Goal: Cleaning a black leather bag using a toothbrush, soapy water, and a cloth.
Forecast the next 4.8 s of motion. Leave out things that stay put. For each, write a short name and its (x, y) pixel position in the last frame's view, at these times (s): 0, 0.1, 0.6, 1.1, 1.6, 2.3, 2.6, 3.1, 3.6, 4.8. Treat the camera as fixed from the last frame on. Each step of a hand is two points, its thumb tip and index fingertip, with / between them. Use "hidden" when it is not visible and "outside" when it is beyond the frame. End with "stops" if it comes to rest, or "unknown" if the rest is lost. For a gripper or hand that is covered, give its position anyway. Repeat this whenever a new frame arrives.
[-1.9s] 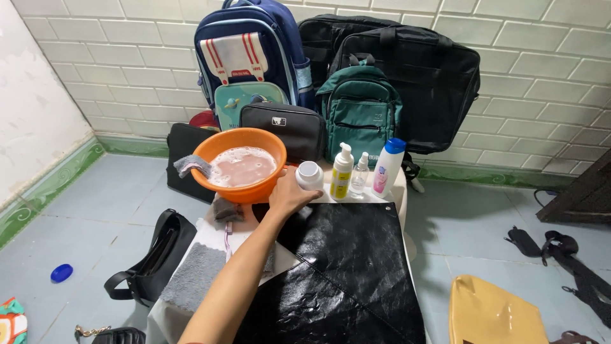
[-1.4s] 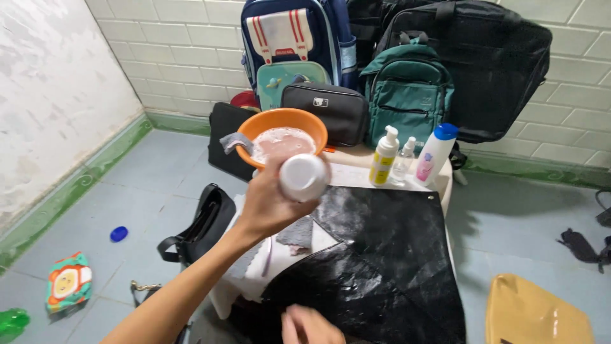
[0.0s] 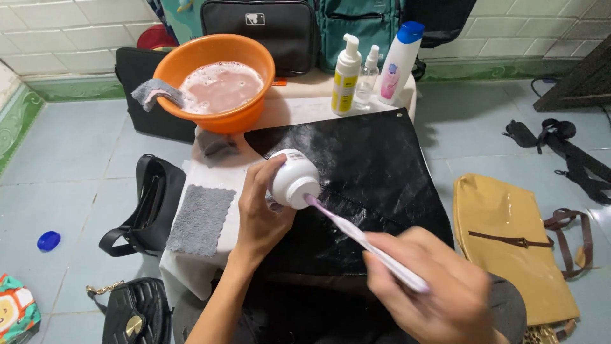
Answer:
white plastic jar: (293, 179) (294, 180) (296, 178) (283, 168) (296, 90) stops
purple and white toothbrush: (363, 241) (345, 229) (334, 212) (383, 202) (413, 235) (362, 164) (399, 178) (369, 238) (385, 263) (403, 187)
small grey cloth with pink underside: (262, 190) (262, 190) (262, 190) (262, 190) (262, 190) (262, 190) (264, 182) (228, 178) (232, 165) (232, 165)
left hand: (301, 196)/(283, 157) (299, 198)/(285, 159) (296, 200)/(286, 157) (298, 186)/(268, 146) (313, 110)/(282, 87) (257, 156)/(253, 147) (275, 188)/(268, 168) (246, 188)/(242, 168) (278, 272)/(268, 223) (289, 270)/(276, 225)
right hand: (371, 261)/(371, 237) (350, 245)/(347, 225) (336, 221)/(330, 206) (424, 210)/(408, 205) (448, 261)/(431, 256) (375, 183)/(374, 167) (414, 201)/(416, 187) (394, 276)/(395, 256) (410, 306)/(414, 287) (423, 214)/(417, 195)

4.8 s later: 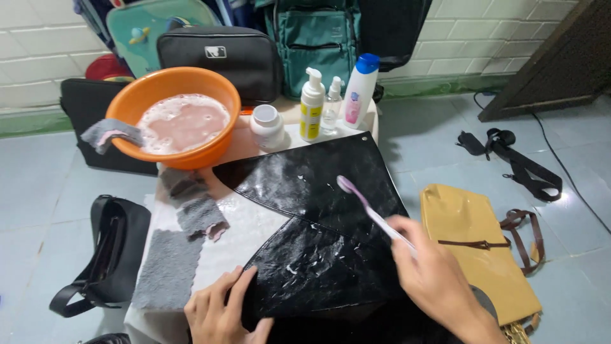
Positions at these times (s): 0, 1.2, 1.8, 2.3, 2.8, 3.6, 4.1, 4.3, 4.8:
purple and white toothbrush: (377, 219) (302, 180) (254, 198) (257, 181) (253, 198) (272, 181) (250, 191) (246, 193) (264, 196)
left hand: (270, 319)/(252, 271) (208, 189)/(200, 192) (205, 179)/(203, 187) (209, 176)/(206, 185) (208, 175)/(204, 186) (215, 170)/(206, 189) (215, 172)/(207, 188) (218, 168)/(200, 189) (216, 173)/(209, 189)
right hand: (399, 246)/(391, 227) (317, 195)/(307, 177) (274, 217)/(259, 200) (271, 197)/(260, 177) (276, 215)/(259, 195) (292, 199)/(279, 179) (267, 213)/(254, 190) (262, 220)/(254, 189) (281, 220)/(267, 195)

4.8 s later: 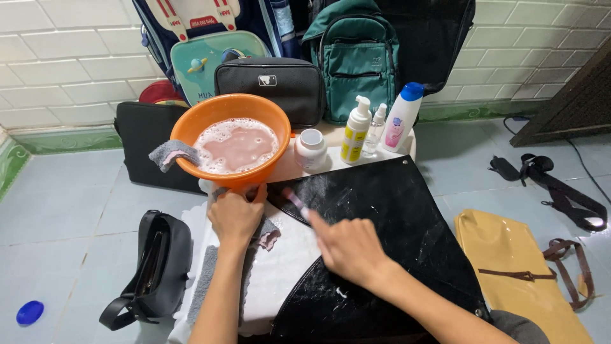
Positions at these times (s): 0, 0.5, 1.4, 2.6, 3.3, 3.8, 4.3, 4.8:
purple and white toothbrush: (306, 213) (285, 206) (308, 207) (363, 210) (342, 204) (364, 225) (354, 217) (291, 212)
right hand: (324, 237)/(309, 212) (302, 232)/(290, 210) (326, 230)/(311, 206) (382, 231)/(366, 207) (360, 227)/(342, 207) (389, 248)/(364, 223) (375, 241)/(355, 215) (300, 242)/(298, 210)

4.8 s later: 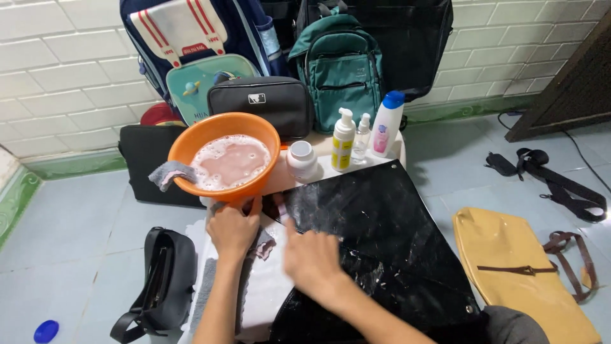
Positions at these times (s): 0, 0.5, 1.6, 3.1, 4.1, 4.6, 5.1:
purple and white toothbrush: (285, 219) (275, 224) (272, 221) (285, 207) (287, 218) (307, 208) (328, 202)
right hand: (296, 247)/(293, 216) (285, 252)/(283, 223) (283, 254)/(281, 224) (292, 239)/(294, 207) (292, 245)/(294, 217) (315, 236)/(316, 213) (342, 225)/(331, 206)

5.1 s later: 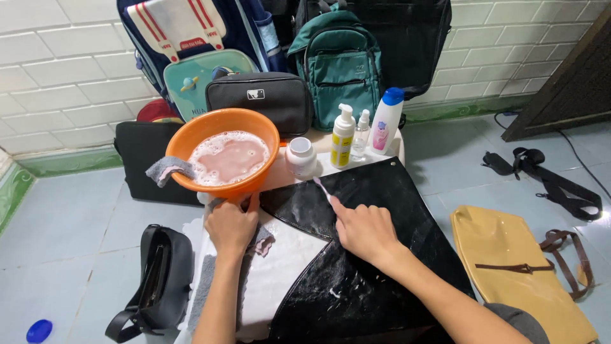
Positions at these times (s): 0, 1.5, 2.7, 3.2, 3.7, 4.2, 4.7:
purple and white toothbrush: (329, 198) (325, 205) (327, 223) (339, 198) (350, 188) (388, 182) (372, 191)
right hand: (343, 221)/(332, 202) (341, 226)/(332, 205) (351, 247)/(330, 222) (348, 223)/(343, 206) (357, 212)/(355, 195) (396, 201)/(393, 187) (382, 205)/(380, 204)

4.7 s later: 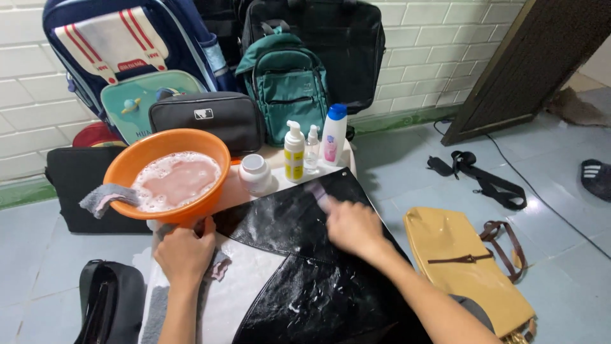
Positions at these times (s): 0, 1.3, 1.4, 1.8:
purple and white toothbrush: (327, 203) (345, 233) (340, 241) (356, 205)
right hand: (336, 216)/(335, 214) (367, 251)/(345, 234) (365, 261)/(342, 242) (379, 226)/(361, 207)

